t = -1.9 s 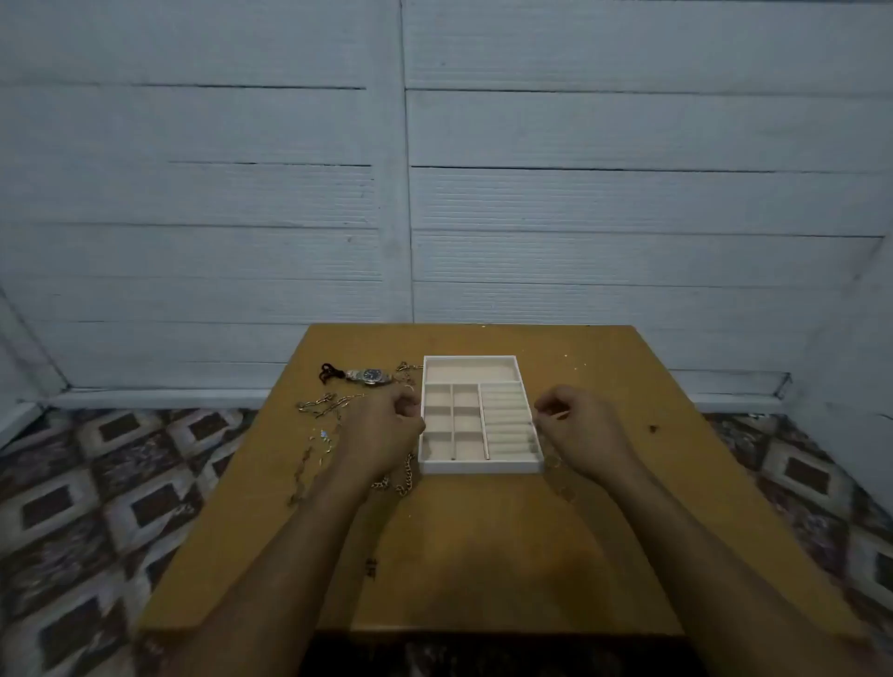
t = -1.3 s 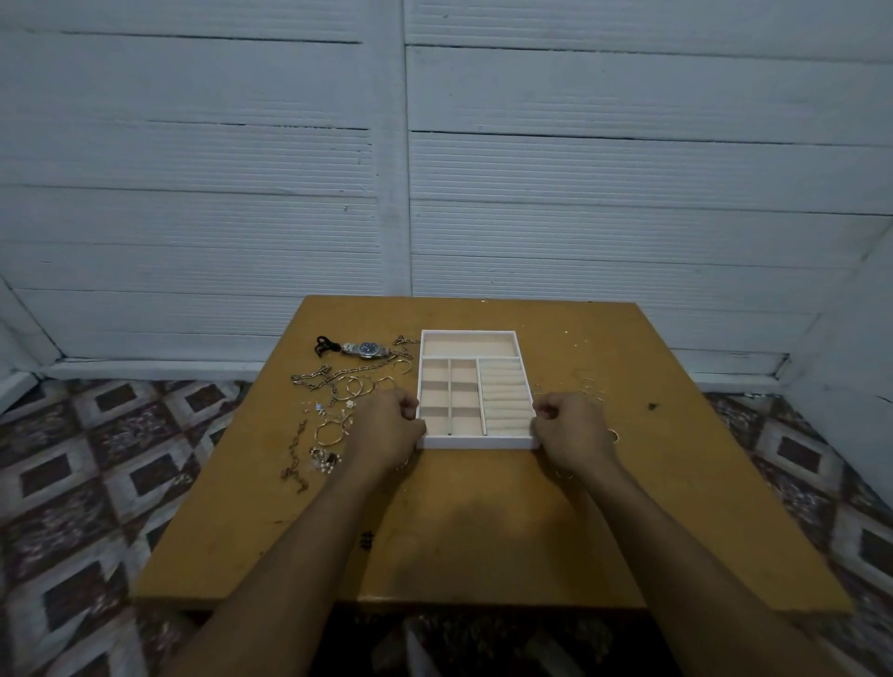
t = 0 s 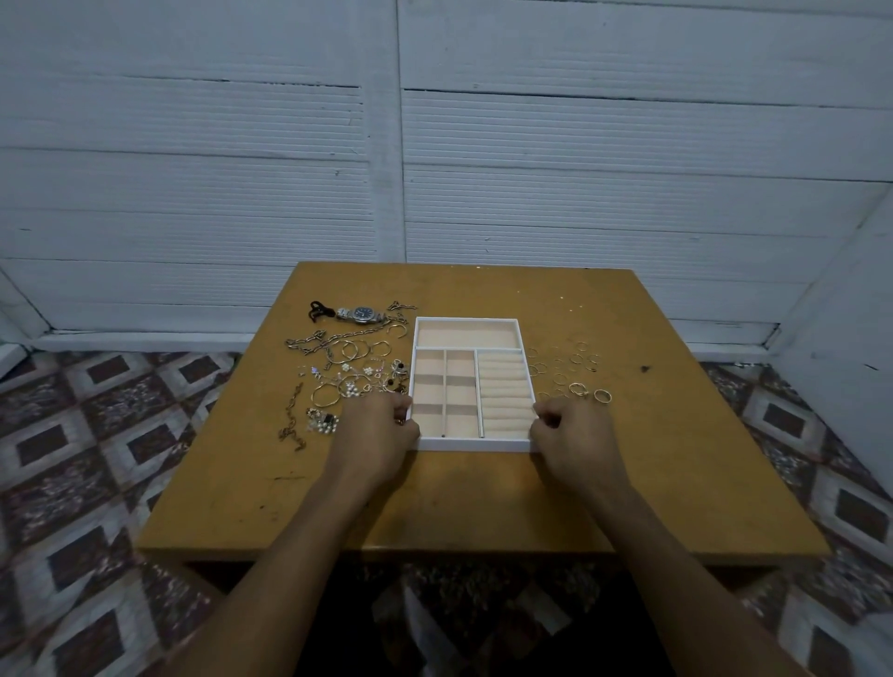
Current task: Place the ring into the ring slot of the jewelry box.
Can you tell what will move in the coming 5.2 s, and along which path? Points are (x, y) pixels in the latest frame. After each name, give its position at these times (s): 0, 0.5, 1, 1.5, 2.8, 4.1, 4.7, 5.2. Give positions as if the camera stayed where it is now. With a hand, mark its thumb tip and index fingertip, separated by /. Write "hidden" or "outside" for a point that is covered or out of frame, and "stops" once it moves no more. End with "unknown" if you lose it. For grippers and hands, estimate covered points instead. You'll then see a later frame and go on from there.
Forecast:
thin gold ring: hidden hidden hidden hidden (457, 358) (486, 361) stops
thin gold ring: hidden hidden (598, 418) (598, 418) (602, 419) (576, 403) (563, 395) (505, 356)
left hand: (408, 416)/(407, 387) (411, 404)/(406, 375) (563, 406)/(555, 392) (556, 419)/(551, 404) (458, 357)/(454, 357) (468, 365)/(491, 347) (467, 369)/(491, 342) (438, 357)/(443, 347)
right hand: (544, 414)/(536, 398) (561, 402)/(554, 392) (608, 410)/(603, 403) (607, 415)/(604, 409) (599, 414)/(608, 414) (590, 403)/(579, 403) (577, 392)/(567, 394) (514, 349)/(505, 354)

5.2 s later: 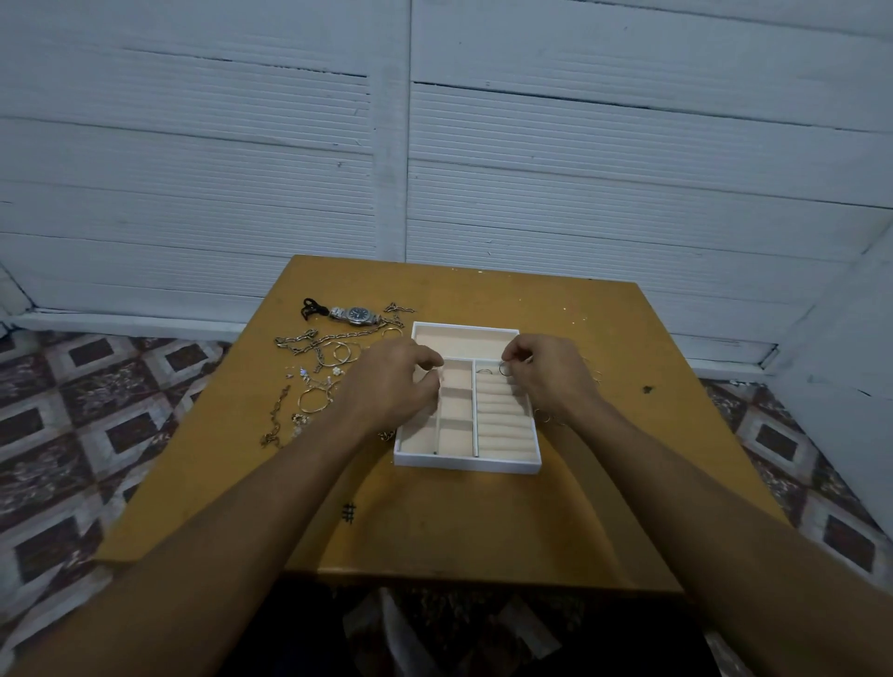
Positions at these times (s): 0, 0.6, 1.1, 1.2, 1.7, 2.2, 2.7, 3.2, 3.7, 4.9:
thin gold ring: hidden hidden hidden hidden hidden hidden hidden (547, 401) (473, 384) (467, 391)
thin gold ring: hidden hidden hidden hidden hidden hidden hidden hidden (563, 418) (535, 372)
left hand: (434, 367)/(439, 355) (434, 377)/(440, 365) (436, 374)/(445, 363) (438, 375)/(446, 364) (482, 387)/(484, 374) (547, 418)/(542, 397) (537, 422)/(532, 394) (558, 403)/(549, 397) (477, 385)/(471, 383) (468, 385)/(465, 385)
right hand: (514, 362)/(504, 367) (506, 363)/(496, 361) (508, 363)/(490, 362) (507, 363)/(491, 361) (558, 365)/(548, 356) (616, 410)/(608, 391) (618, 424)/(605, 404) (604, 423)/(591, 408) (563, 409)/(565, 402) (539, 362)/(534, 369)

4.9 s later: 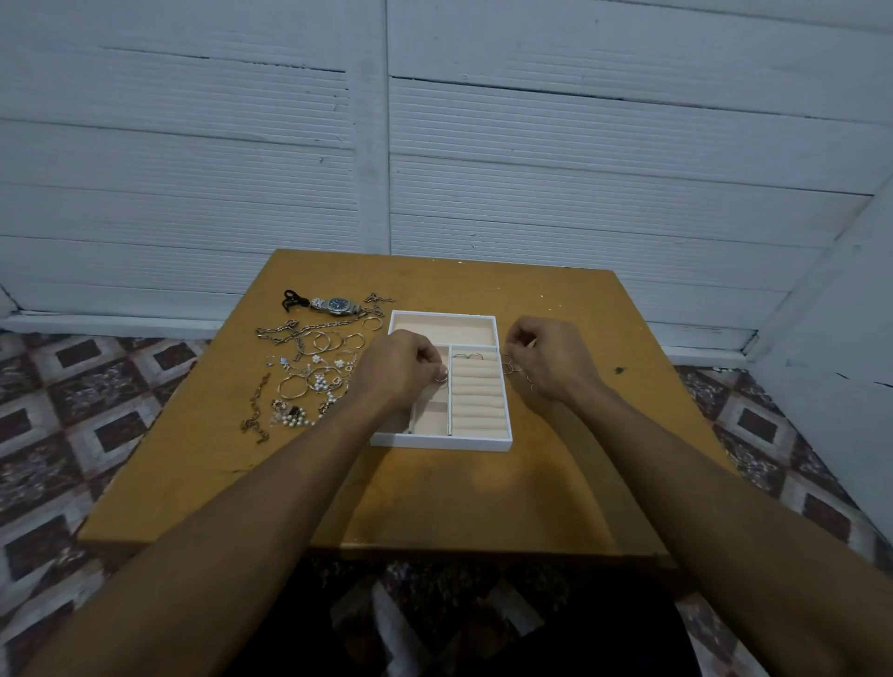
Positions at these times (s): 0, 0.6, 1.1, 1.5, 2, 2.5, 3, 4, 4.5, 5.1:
thin gold ring: (442, 374) (440, 374) (439, 371) (450, 362) (461, 361) stops
thin gold ring: (508, 355) (487, 355) stops
thin gold ring: hidden hidden hidden hidden hidden hidden hidden hidden (536, 383) (473, 365)
left hand: (444, 368)/(440, 369) (438, 365)/(436, 367) (435, 360)/(437, 363) (444, 353)/(446, 354) (462, 348)/(460, 347) (442, 372)/(463, 347) (451, 365)/(466, 345) (541, 380)/(539, 368) (539, 369)/(538, 366) (473, 364)/(466, 359)
right hand: (512, 345)/(507, 351) (499, 350)/(489, 346) (493, 357)/(489, 346) (496, 356)/(492, 343) (532, 364)/(513, 353) (533, 364)/(516, 354) (539, 366)/(521, 354) (622, 382)/(608, 372) (620, 386)/(606, 376) (545, 375)/(548, 367)

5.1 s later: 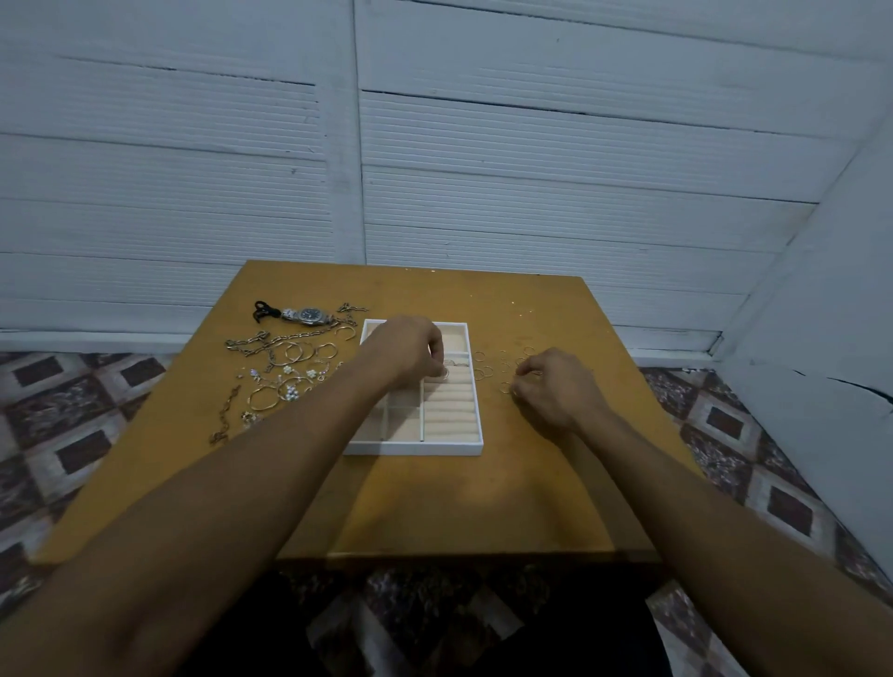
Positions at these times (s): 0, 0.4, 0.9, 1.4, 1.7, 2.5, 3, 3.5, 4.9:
thin gold ring: (444, 371) (411, 372) (427, 368) (445, 366) stops
thin gold ring: (512, 389) (501, 390) (490, 389) (506, 397) (503, 397) (495, 382) (459, 365) (456, 370) hidden
left hand: (443, 370)/(436, 365) (408, 366)/(403, 367) (423, 360)/(419, 363) (444, 359)/(443, 364) (428, 361)/(447, 351) (424, 370)/(441, 351) (394, 362)/(399, 351) (394, 367)/(399, 352) (464, 366)/(465, 356)
right hand: (514, 379)/(517, 371) (496, 387)/(503, 389) (491, 387)/(497, 384) (517, 394)/(511, 394) (515, 393)/(509, 393) (505, 377)/(499, 379) (470, 360)/(460, 361) (467, 365)/(454, 362) (513, 356)/(512, 337)

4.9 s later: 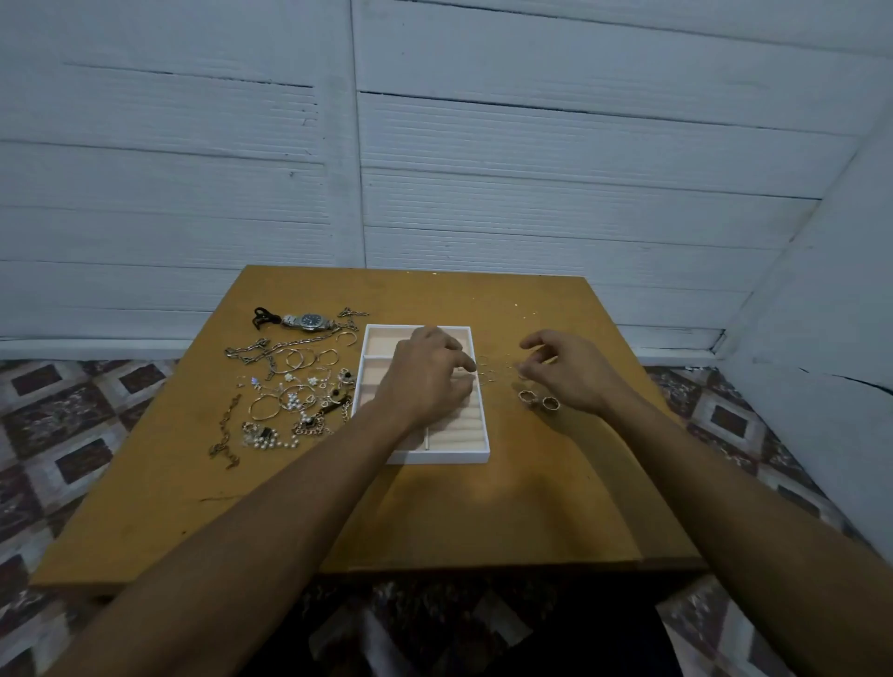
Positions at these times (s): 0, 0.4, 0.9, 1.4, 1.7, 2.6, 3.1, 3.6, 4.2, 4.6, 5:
thin gold ring: hidden hidden hidden hidden hidden hidden (487, 370) (420, 387) (434, 383) stops
left hand: (472, 372)/(473, 361) (492, 377)/(485, 363) (487, 383)/(480, 357) (489, 385)/(484, 363) (499, 381)/(493, 367) (500, 398)/(497, 379) (494, 365)/(485, 363) (424, 385)/(413, 377) (434, 373)/(432, 375) (439, 374)/(436, 378) (437, 380)/(444, 377)
right hand: (522, 361)/(520, 342) (582, 380)/(579, 360) (577, 385)/(573, 365) (564, 385)/(553, 375) (546, 376)/(535, 370) (531, 372)/(523, 365) (511, 365)/(510, 364) (491, 372)/(497, 372) (509, 362)/(510, 362) (500, 370)/(506, 371) (502, 373)/(502, 374)

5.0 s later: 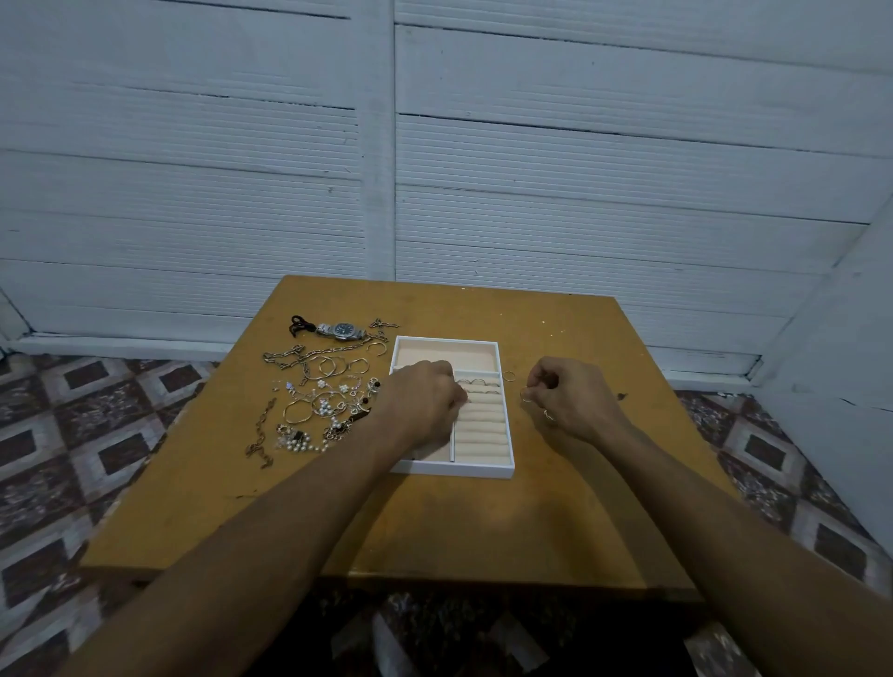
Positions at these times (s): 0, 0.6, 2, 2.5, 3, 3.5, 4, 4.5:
thin gold ring: (526, 398) (483, 395) stops
thin gold ring: hidden hidden hidden hidden hidden hidden (548, 387) (483, 371)
left hand: (463, 393)/(469, 391) (451, 393)/(456, 379) (449, 402)/(451, 386) (468, 397)/(472, 380) (544, 403)/(539, 393) (544, 385)/(530, 373) (551, 384)/(545, 381) (486, 365)/(478, 363)
right hand: (527, 389)/(527, 390) (492, 386)/(483, 390) (484, 393)/(474, 394) (508, 392)/(503, 389) (589, 402)/(584, 398) (616, 408)/(608, 406) (581, 383)/(575, 374) (586, 383)/(580, 384)

